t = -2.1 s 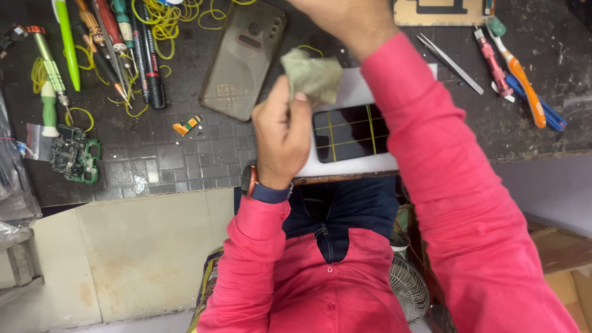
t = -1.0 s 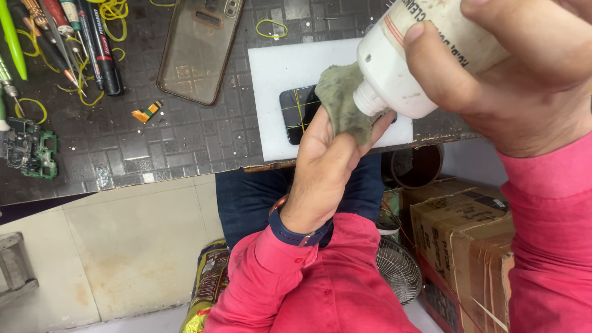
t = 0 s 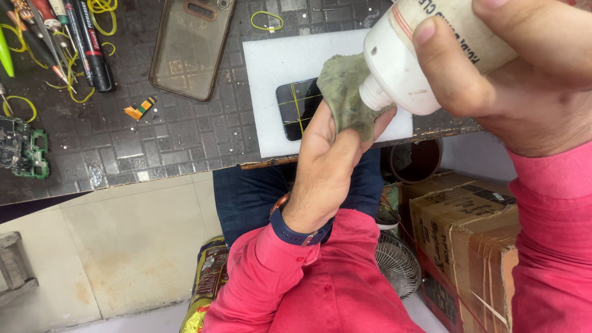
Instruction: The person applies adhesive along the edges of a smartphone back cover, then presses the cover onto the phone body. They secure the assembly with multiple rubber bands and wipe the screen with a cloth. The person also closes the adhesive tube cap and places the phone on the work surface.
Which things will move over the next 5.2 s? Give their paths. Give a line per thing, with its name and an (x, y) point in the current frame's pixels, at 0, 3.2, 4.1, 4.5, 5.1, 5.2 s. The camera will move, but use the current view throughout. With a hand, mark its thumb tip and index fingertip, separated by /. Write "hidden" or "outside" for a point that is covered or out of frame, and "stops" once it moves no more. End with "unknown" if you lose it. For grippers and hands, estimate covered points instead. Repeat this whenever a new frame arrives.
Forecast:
gray-green cleaning cloth: (347, 93) (351, 114) (375, 126) (394, 140) (421, 123) (423, 119)
left hand: (359, 132)/(366, 70) (352, 155)/(367, 100) (338, 110)/(345, 98) (375, 130)/(372, 120) (379, 127)/(381, 116) (381, 127)/(383, 116)
right hand: (472, 51)/(428, 53) (292, 30)/(261, 11) (406, 120)/(390, 132) (411, 131)/(393, 135) (427, 134)/(421, 121) (429, 130)/(424, 116)

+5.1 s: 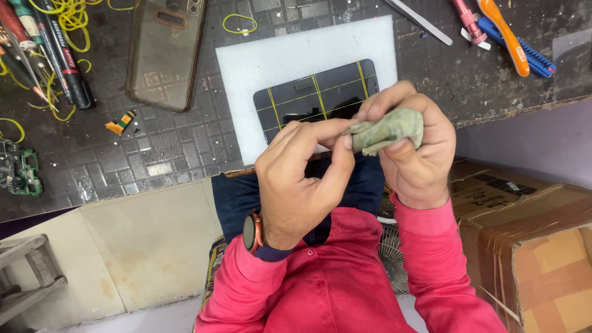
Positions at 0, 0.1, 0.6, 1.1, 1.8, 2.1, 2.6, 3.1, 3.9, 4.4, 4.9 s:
gray-green cleaning cloth: (387, 130) (388, 127) (352, 124) (386, 139) (438, 83) (445, 86) (452, 87) (396, 99) (385, 93) (399, 123) (371, 123)
black smartphone with yellow rubber bands: (316, 100) (316, 100) (316, 100) (316, 100) (344, 102) (340, 91) (328, 76) (338, 88) (339, 84) (337, 87) (332, 80)
left hand: (345, 136)/(344, 126) (346, 136)/(345, 126) (322, 109)/(322, 102) (349, 134)/(348, 121) (337, 138)/(326, 76) (341, 129)/(315, 63) (342, 64)/(343, 30) (358, 92)/(348, 46) (359, 92)/(345, 37) (351, 79)/(347, 49) (284, 30)/(349, 45)
right hand: (392, 142)/(391, 126) (395, 138)/(393, 121) (371, 135)/(353, 114) (388, 153)/(384, 130) (446, 67)/(440, 61) (450, 80)/(445, 71) (458, 80)/(447, 73) (381, 95)/(391, 93) (378, 86)/(385, 80) (385, 110)/(396, 110) (354, 116)/(365, 111)

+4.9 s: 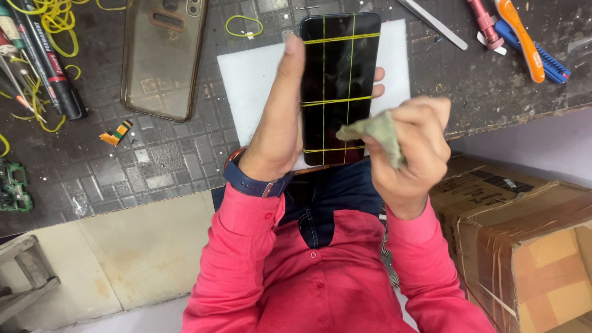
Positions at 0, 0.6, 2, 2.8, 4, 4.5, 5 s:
gray-green cleaning cloth: (378, 133) (344, 107) (342, 110) (355, 113) (324, 160) (333, 149) (320, 130)
black smartphone with yellow rubber bands: (339, 90) (331, 85) (331, 85) (328, 89) (322, 88) (325, 85) (325, 77)
left hand: (287, 38)/(356, 51) (269, 43)/(346, 30) (280, 44)/(347, 33) (268, 41)/(347, 29) (244, 43)/(353, 43) (250, 48)/(354, 48) (247, 51)/(353, 50)
right hand: (360, 125)/(372, 121) (345, 98)/(346, 82) (338, 101)/(347, 86) (352, 104)/(364, 101) (320, 146)/(329, 143) (328, 138)/(336, 137) (314, 126)/(323, 121)

